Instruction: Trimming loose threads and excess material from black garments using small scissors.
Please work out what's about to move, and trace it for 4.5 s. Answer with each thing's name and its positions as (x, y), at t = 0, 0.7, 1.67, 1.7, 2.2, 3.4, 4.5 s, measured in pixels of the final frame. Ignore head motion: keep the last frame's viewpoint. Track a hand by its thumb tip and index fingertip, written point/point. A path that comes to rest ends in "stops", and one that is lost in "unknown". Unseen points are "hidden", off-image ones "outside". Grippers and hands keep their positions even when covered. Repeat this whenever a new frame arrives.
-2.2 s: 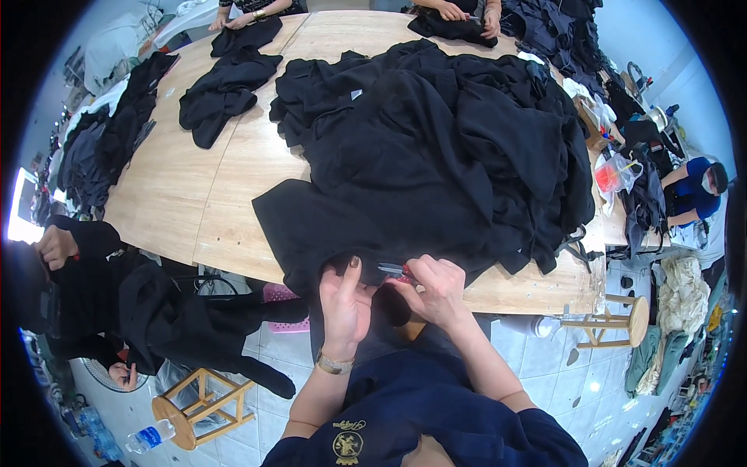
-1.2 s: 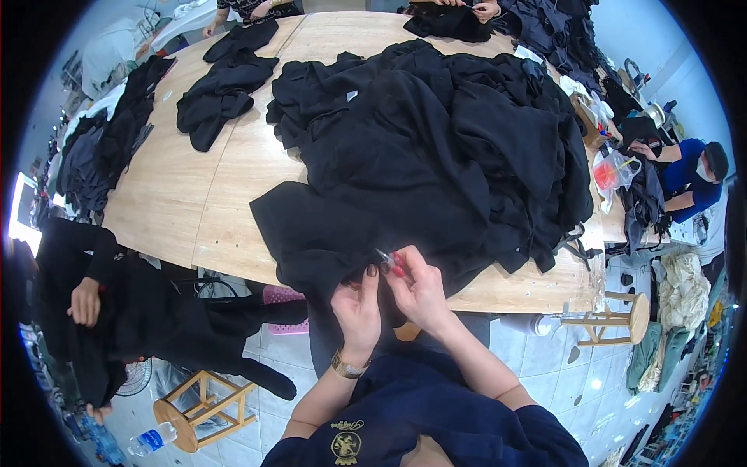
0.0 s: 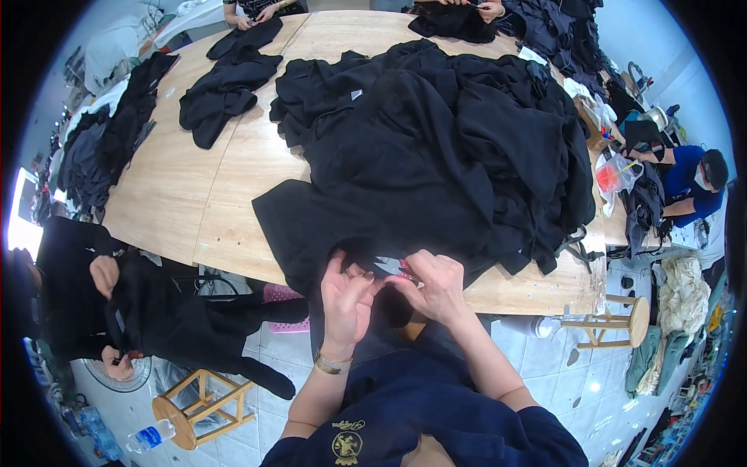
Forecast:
red-handled thread snips: (400, 269) (393, 283) (416, 265) (413, 265) (400, 290) (381, 291) (396, 283)
left hand: (368, 274)/(350, 242) (377, 278)/(345, 244) (372, 270)/(344, 241) (373, 270)/(344, 240) (376, 273)/(341, 243) (361, 263)/(360, 254) (347, 261)/(357, 254)
right hand: (387, 282)/(410, 271) (399, 272)/(391, 255) (399, 266)/(399, 255) (400, 265)/(399, 256) (399, 281)/(395, 267) (381, 290)/(387, 285) (379, 297)/(398, 284)

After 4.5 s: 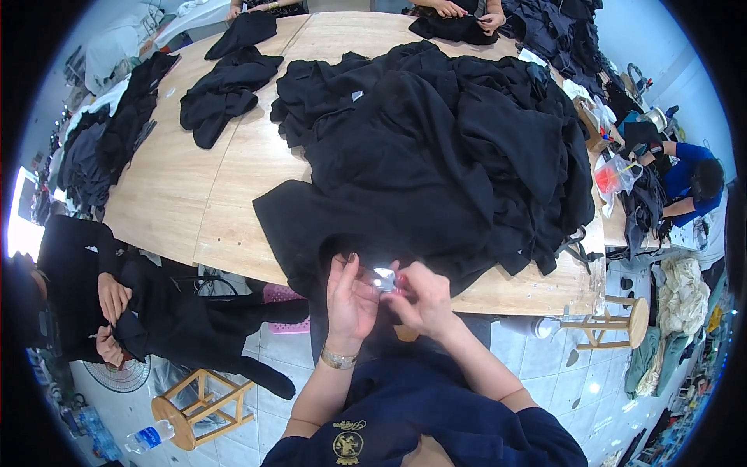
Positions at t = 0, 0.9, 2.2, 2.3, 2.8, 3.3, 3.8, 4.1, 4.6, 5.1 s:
red-handled thread snips: (397, 283) (411, 267) (401, 271) (401, 271) (403, 272) (413, 263) (413, 255) (403, 259) (427, 250) (401, 273)
left hand: (348, 261)/(359, 254) (354, 257)/(360, 250) (360, 264)/(348, 249) (361, 265)/(348, 249) (363, 267)/(347, 250) (365, 267)/(349, 251) (370, 272)/(349, 258) (377, 275)/(354, 262) (361, 266)/(357, 252) (352, 265)/(354, 251)
right hand: (380, 297)/(399, 284) (391, 275)/(410, 269) (392, 279)/(414, 278) (393, 279)/(414, 279) (397, 280)/(417, 280) (398, 268)/(415, 274) (398, 261)/(397, 262) (395, 266)/(396, 265) (413, 260)/(406, 267) (391, 282)/(412, 280)

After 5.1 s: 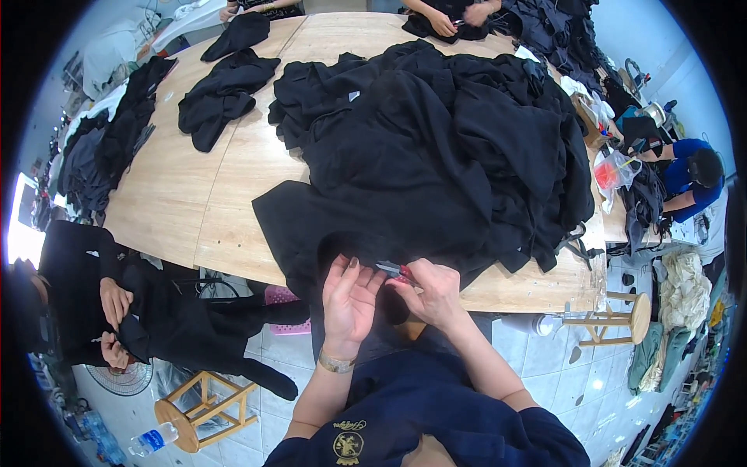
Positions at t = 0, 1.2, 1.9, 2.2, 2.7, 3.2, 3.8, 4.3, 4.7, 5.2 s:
red-handled thread snips: (400, 272) (399, 253) (407, 263) (427, 254) (404, 269) stops
left hand: (351, 265)/(353, 251) (372, 272)/(357, 254) (363, 266)/(360, 249) (370, 269)/(353, 248) (368, 269)/(351, 247) (375, 273)/(350, 250) (377, 271)/(352, 247) (379, 274)/(351, 247) (368, 268)/(351, 245) (367, 269)/(350, 245)
right hand: (390, 282)/(411, 278) (382, 260)/(398, 261) (391, 263)/(398, 247) (407, 260)/(407, 255) (390, 280)/(410, 275) stops

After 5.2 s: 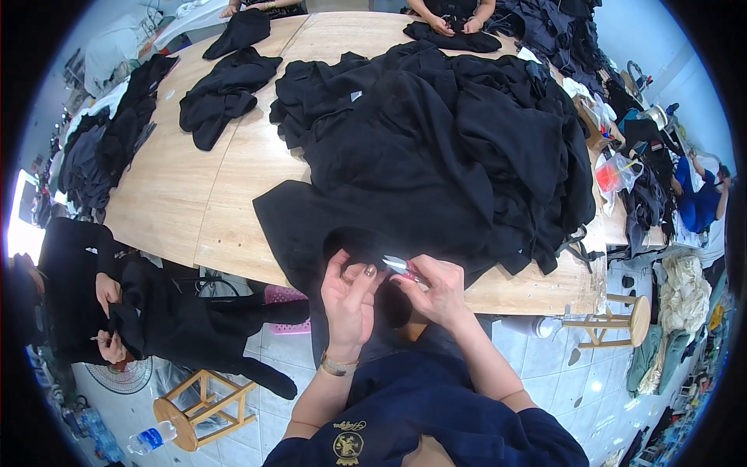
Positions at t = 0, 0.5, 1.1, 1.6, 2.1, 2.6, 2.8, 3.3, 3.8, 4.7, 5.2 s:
red-handled thread snips: (406, 269) (409, 266) (409, 264) (408, 264) (413, 255) (402, 263) (420, 254) (403, 264) (404, 273) (404, 255) (396, 266)
right hand: (392, 279)/(414, 276) (394, 275)/(414, 273) (396, 271)/(412, 272) (393, 272)/(412, 272) (396, 259)/(397, 257) (400, 264)/(398, 263) (401, 263)/(400, 259) (395, 268)/(398, 259) (392, 282)/(410, 279) (396, 262)/(394, 249) (395, 270)/(397, 257)

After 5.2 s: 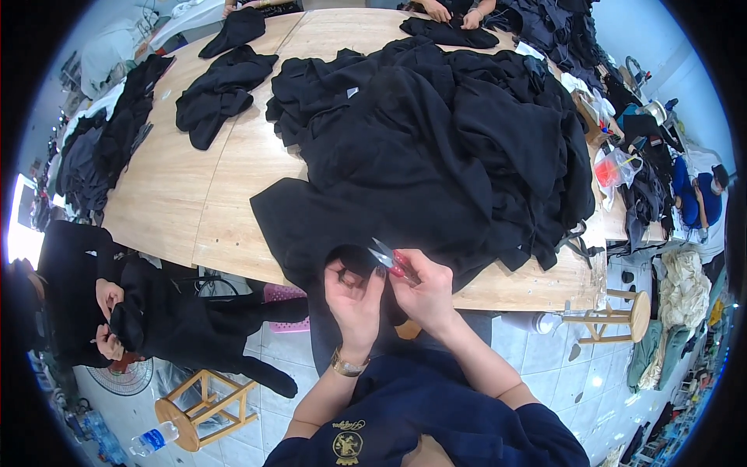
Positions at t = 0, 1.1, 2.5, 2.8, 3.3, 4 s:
red-handled thread snips: (394, 263) (419, 247) (402, 255) (410, 252) (418, 254) (403, 266)
left hand: (379, 271)/(354, 254) (369, 262)/(368, 248) (373, 266)/(353, 248) (371, 264)/(356, 243) (360, 261)/(358, 243) (353, 260)/(356, 250)
right hand: (393, 267)/(395, 254) (399, 260)/(397, 260) (397, 263)/(400, 255) (395, 265)/(396, 258) (404, 272)/(406, 271) (391, 279)/(413, 272)

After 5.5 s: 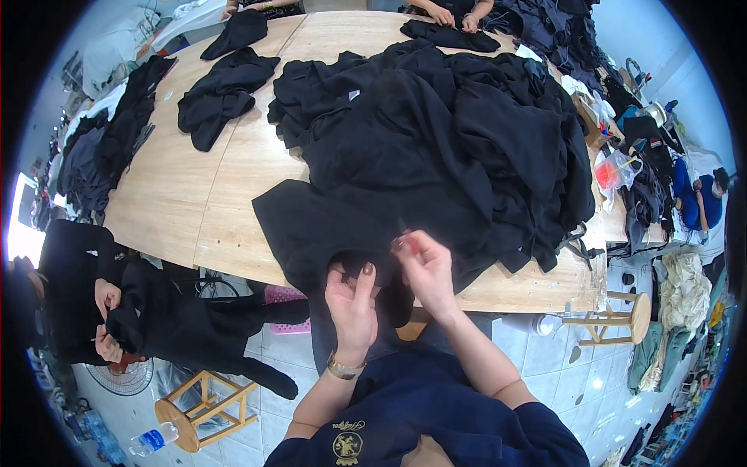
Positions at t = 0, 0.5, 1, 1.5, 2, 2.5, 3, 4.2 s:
red-handled thread snips: (412, 243) (430, 237) (415, 251) (415, 250) (410, 248) (424, 244) (402, 263) (411, 254)
left hand: (369, 267)/(357, 256) (352, 262)/(357, 255) (365, 264)/(352, 255) (376, 268)/(360, 257) (374, 267)/(358, 255) (366, 262)/(361, 249) (353, 260)/(355, 255) (354, 258)/(357, 252)
right hand: (395, 245)/(393, 247) (410, 239)/(411, 245) (400, 260)/(397, 260) (401, 258)/(402, 259) (393, 259)/(396, 261) (403, 257)/(401, 260) (389, 267)/(407, 259) (396, 266)/(410, 260)

